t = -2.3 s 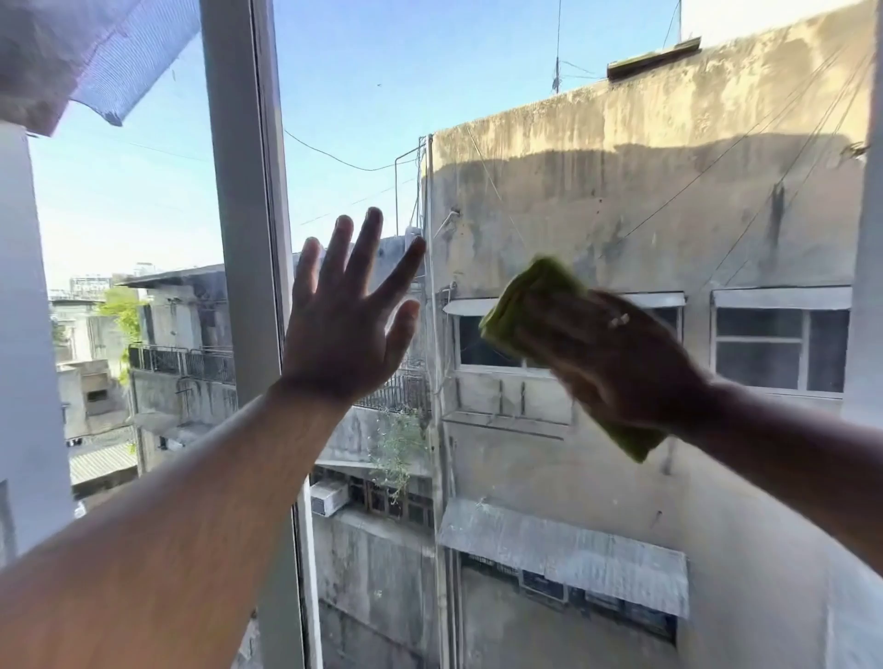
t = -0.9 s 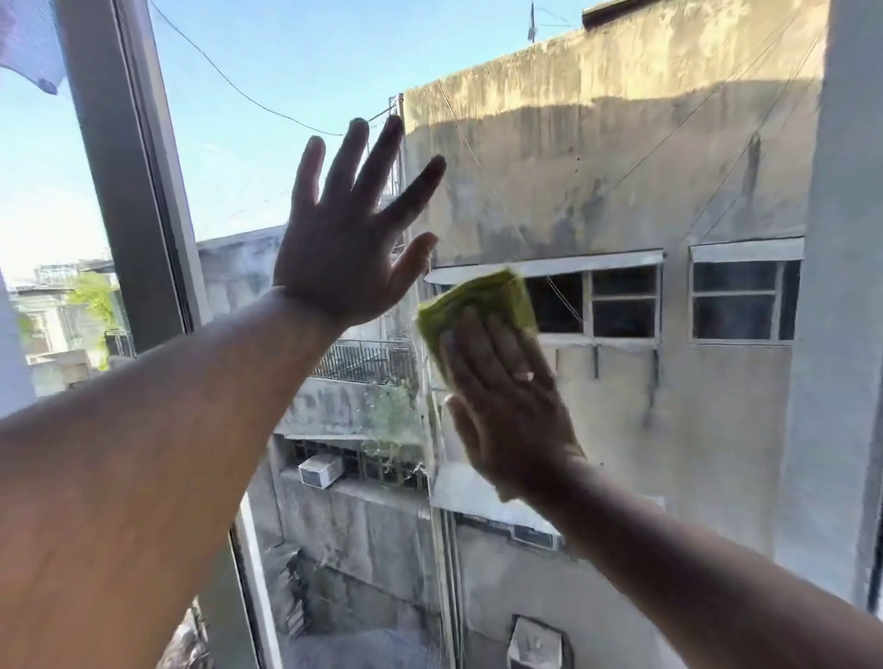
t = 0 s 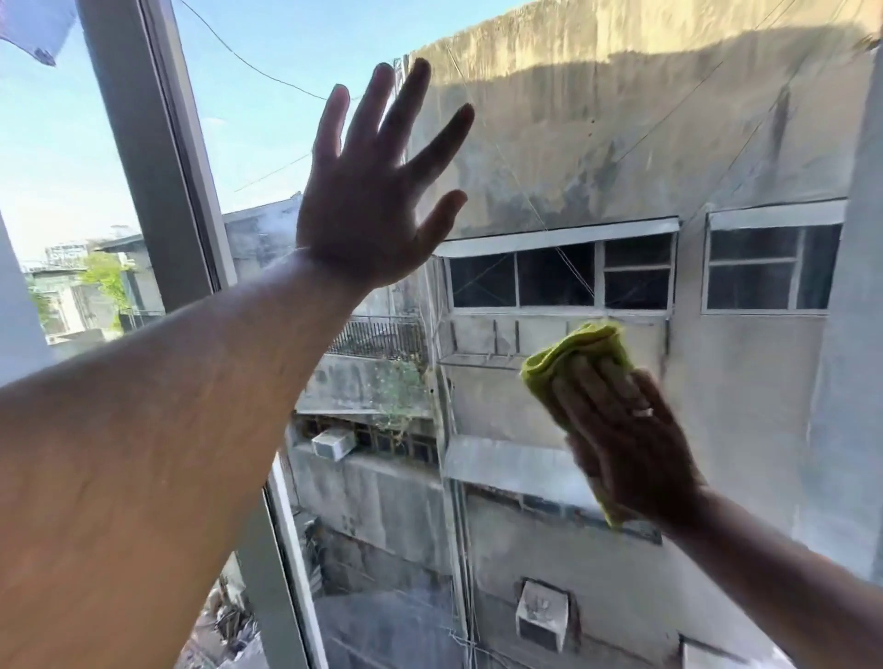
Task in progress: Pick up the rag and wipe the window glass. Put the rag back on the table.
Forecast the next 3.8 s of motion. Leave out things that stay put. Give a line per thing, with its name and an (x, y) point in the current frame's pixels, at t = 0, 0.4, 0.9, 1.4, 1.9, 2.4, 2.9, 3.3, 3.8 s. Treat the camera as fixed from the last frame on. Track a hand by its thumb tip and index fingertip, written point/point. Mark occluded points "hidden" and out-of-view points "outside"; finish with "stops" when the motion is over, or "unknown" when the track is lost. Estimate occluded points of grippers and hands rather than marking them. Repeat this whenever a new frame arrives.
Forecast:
green rag: (577, 372) (504, 432) (474, 354) (532, 221) (735, 165) (431, 443) (431, 518) outside outside
left hand: (466, 191)/(459, 106) (526, 241)/(520, 146) (505, 208)/(493, 124) (428, 178)/(407, 95) (435, 179)/(414, 92) (441, 195)/(407, 111) (396, 518)/(375, 491) outside outside
right hand: (576, 417)/(565, 363) (534, 487)/(502, 444) (474, 423)/(454, 359) (494, 302)/(500, 222) (690, 203)/(716, 131) (457, 455)/(424, 406) (478, 529)/(491, 505) outside outside

